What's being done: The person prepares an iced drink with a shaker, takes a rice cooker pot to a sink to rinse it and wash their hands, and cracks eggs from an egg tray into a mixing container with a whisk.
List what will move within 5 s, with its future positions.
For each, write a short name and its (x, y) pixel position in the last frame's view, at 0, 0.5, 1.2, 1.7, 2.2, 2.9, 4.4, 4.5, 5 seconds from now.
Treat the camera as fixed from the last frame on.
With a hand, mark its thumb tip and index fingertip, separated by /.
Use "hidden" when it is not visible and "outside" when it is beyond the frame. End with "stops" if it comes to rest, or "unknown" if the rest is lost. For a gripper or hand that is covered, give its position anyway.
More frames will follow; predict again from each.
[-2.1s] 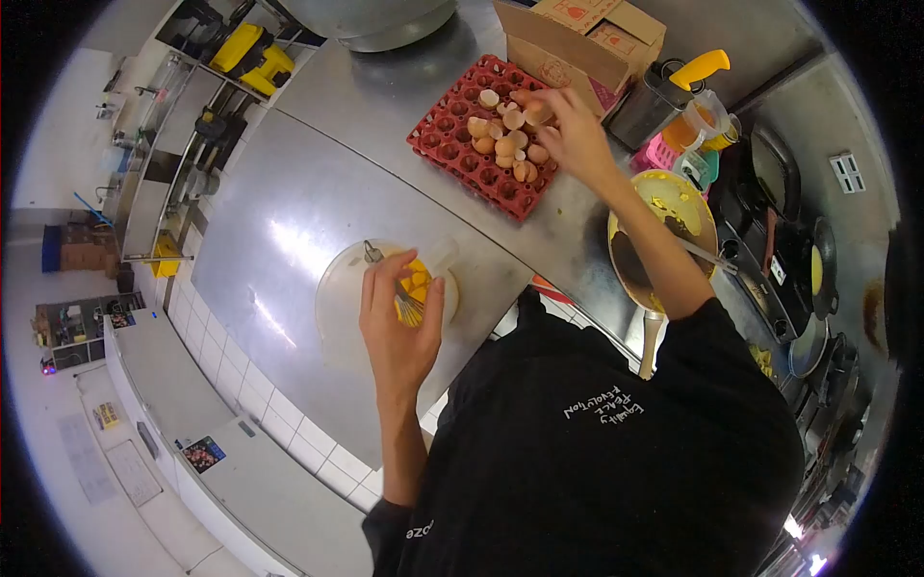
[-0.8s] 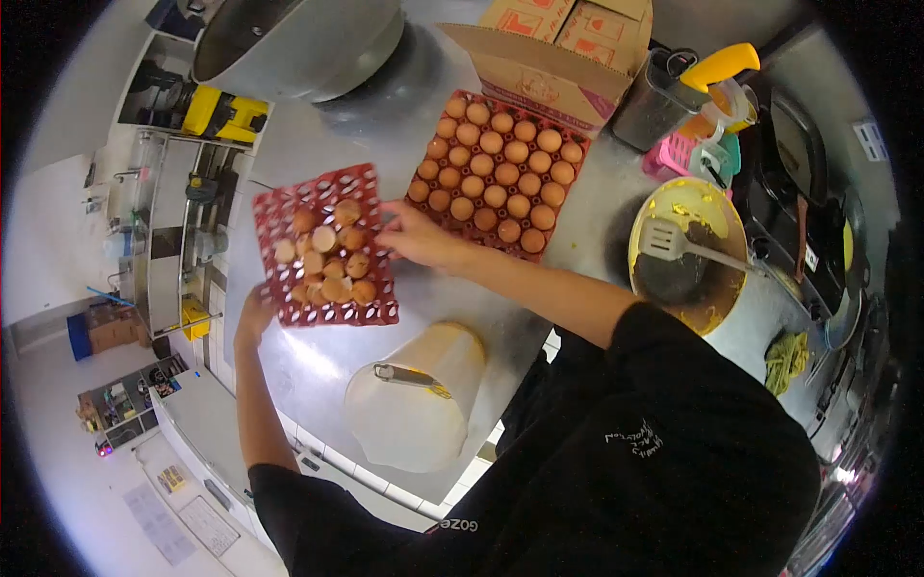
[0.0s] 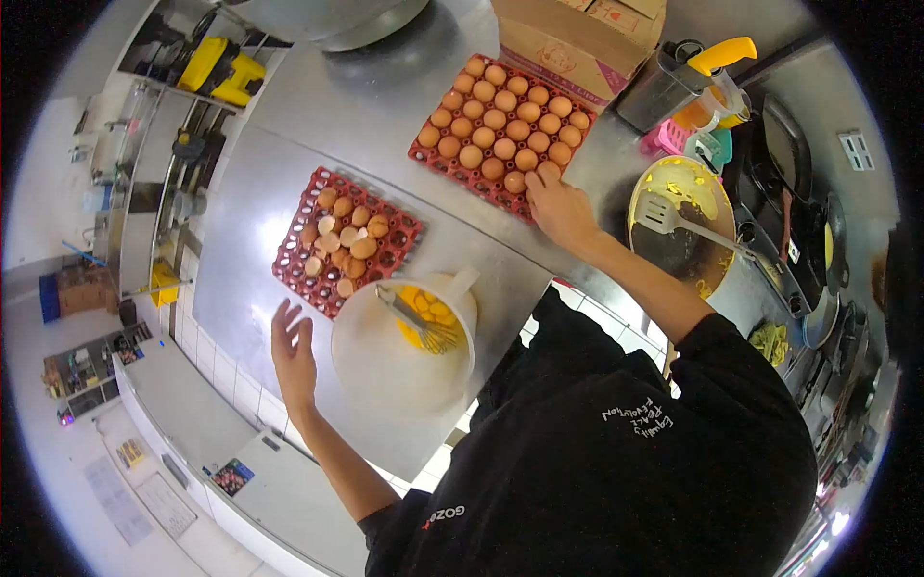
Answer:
brown egg: (518, 212) (487, 239) (398, 348) (387, 346) (372, 292) hidden hidden hidden hidden
brown egg: (515, 182) (515, 182) (515, 182) (515, 182) (515, 182) (515, 182) (410, 358) (406, 372) (376, 393)
left hand: (306, 321)/(286, 300) (429, 379)/(410, 362) (409, 377)/(380, 358) (385, 387)/(375, 369) (393, 379)/(372, 368) (359, 405)/(337, 377) (416, 401)/(374, 384) (412, 401)/(379, 388) (385, 416)/(361, 401)
right hand: (535, 202)/(534, 185) (493, 257)/(471, 237) (401, 377)/(383, 359) (416, 345)/(375, 339) (376, 337)/(349, 300) (429, 181)/(428, 167) (413, 387)/(382, 367) (405, 395)/(388, 375) (401, 385)/(355, 386)

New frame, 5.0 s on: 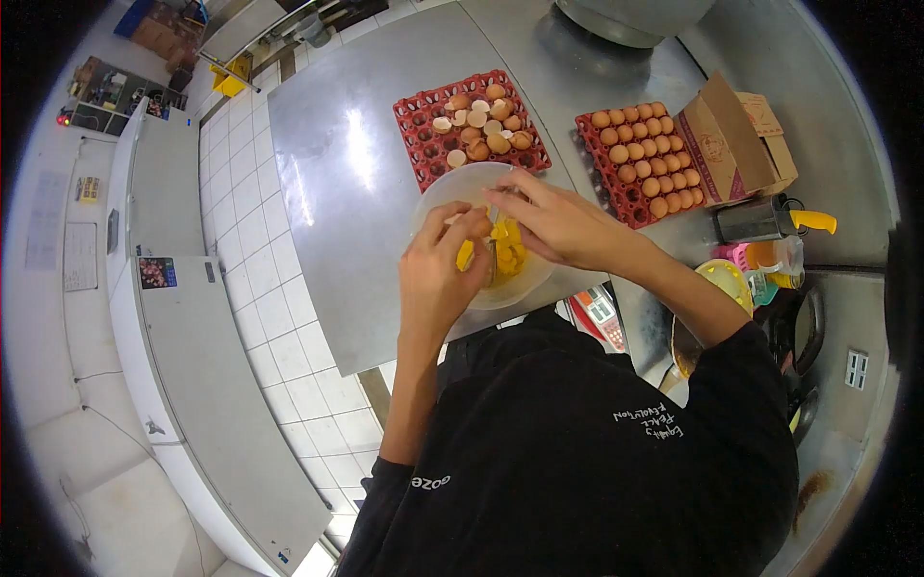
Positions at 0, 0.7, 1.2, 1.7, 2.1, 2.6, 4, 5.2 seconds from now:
brown egg: (481, 224) (464, 106) hidden hidden hidden hidden hidden hidden
brown egg: (627, 173) (627, 173) (625, 165) (623, 157) (561, 215) (518, 229) hidden hidden
brown egg: (618, 154) (618, 154) (618, 154) (618, 154) (618, 154) (618, 154) (610, 134) (521, 215)
left hand: (482, 243)/(483, 210) (490, 243)/(473, 216) (492, 244)/(486, 224) (494, 247)/(488, 229) (498, 251)/(494, 228) (505, 255)/(510, 224) (505, 241)/(496, 227) (526, 240)/(522, 198)
right hand: (522, 227)/(488, 195) (465, 121)/(455, 90) (621, 170)/(618, 153) (625, 153)/(621, 144) (556, 234)/(546, 202) (521, 250)/(508, 227) (621, 156)/(617, 141) (531, 227)/(515, 196)

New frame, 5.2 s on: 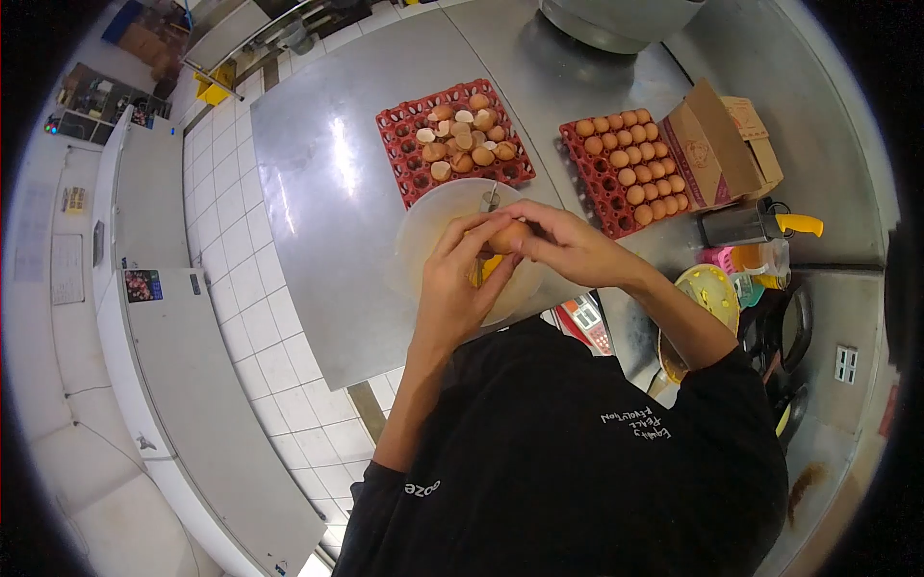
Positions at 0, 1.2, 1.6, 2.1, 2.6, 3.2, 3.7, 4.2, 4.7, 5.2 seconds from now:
brown egg: (507, 235) (489, 235) (502, 126) hidden hidden hidden hidden hidden hidden hidden
brown egg: (593, 146) (593, 146) (593, 146) (588, 154) (580, 164) (546, 221) (506, 236) (487, 222) (440, 131) hidden
left hand: (512, 257)/(507, 216) (493, 252)/(474, 229) (490, 255)/(472, 228) (494, 253)/(480, 234) (492, 253)/(480, 237) (496, 260)/(485, 237) (479, 259)/(484, 232) (486, 250)/(462, 224) (484, 254)/(469, 238) (486, 252)/(478, 243)
right hand: (517, 245)/(500, 214) (497, 261)/(477, 219) (498, 145)/(494, 112) (583, 143)/(590, 131) (597, 149)/(572, 151) (542, 238)/(533, 209) (509, 253)/(496, 226) (491, 249)/(475, 206) (439, 161)/(433, 144) (588, 135)/(582, 121)

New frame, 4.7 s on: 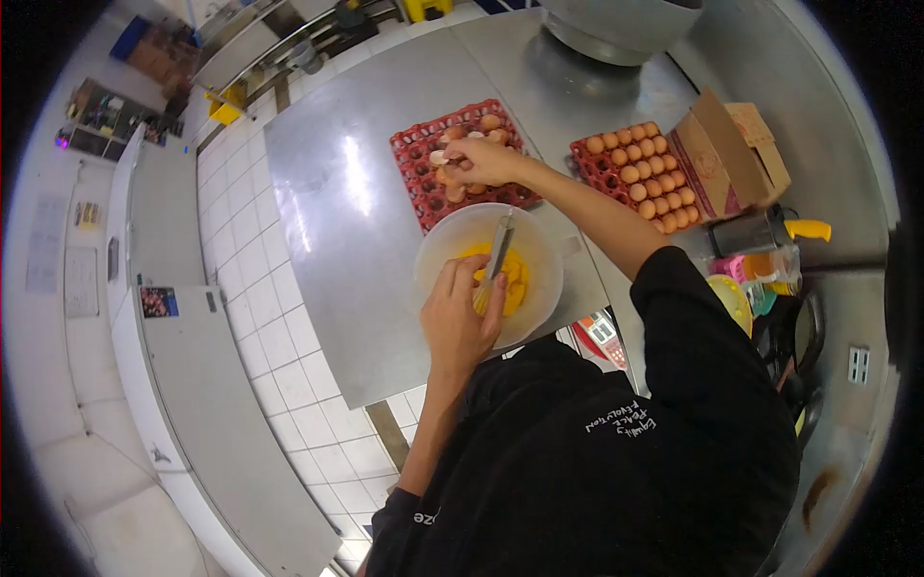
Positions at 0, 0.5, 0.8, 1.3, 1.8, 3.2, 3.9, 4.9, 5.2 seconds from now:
brown egg: (595, 146) (598, 137) (600, 132) (561, 248) (524, 264) (512, 219) hidden hidden hidden
brown egg: (655, 229) (655, 229) (655, 229) (655, 229) (655, 229) (655, 229) hidden (640, 224) (603, 231)
left hand: (500, 278)/(485, 263) (503, 276)/(494, 267) (500, 275)/(492, 267) (508, 279)/(498, 264) (516, 288)/(514, 251) (500, 274)/(478, 246) (508, 275)/(496, 261) (514, 252)/(504, 239) (511, 252)/(501, 239)
right hand: (453, 184)/(447, 167) (598, 152)/(592, 138) (592, 140)/(592, 128) (555, 267)/(547, 238) (522, 283)/(508, 266) (509, 246)/(499, 208) (601, 154)/(597, 141) (658, 211)/(639, 205) (598, 247)/(597, 211)

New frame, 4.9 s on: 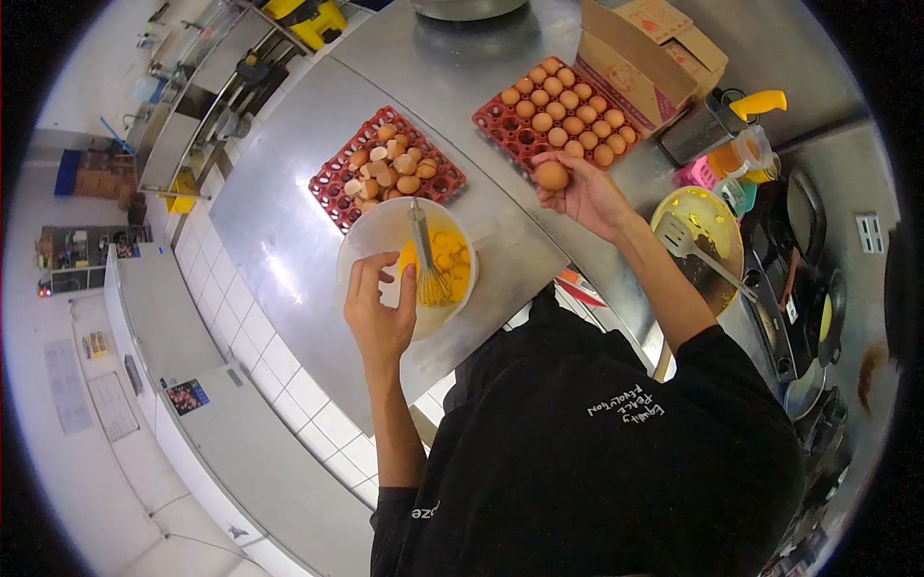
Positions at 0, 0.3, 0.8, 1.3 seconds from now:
brown egg: (552, 176) (478, 220) (429, 253) (390, 286)
left hand: (411, 268)/(396, 260) (408, 269)/(393, 261) (417, 278)/(396, 258) (419, 288)/(396, 259)
right hand: (562, 156)/(541, 158) (483, 234)/(468, 197) (446, 259)/(436, 230) (421, 283)/(403, 256)

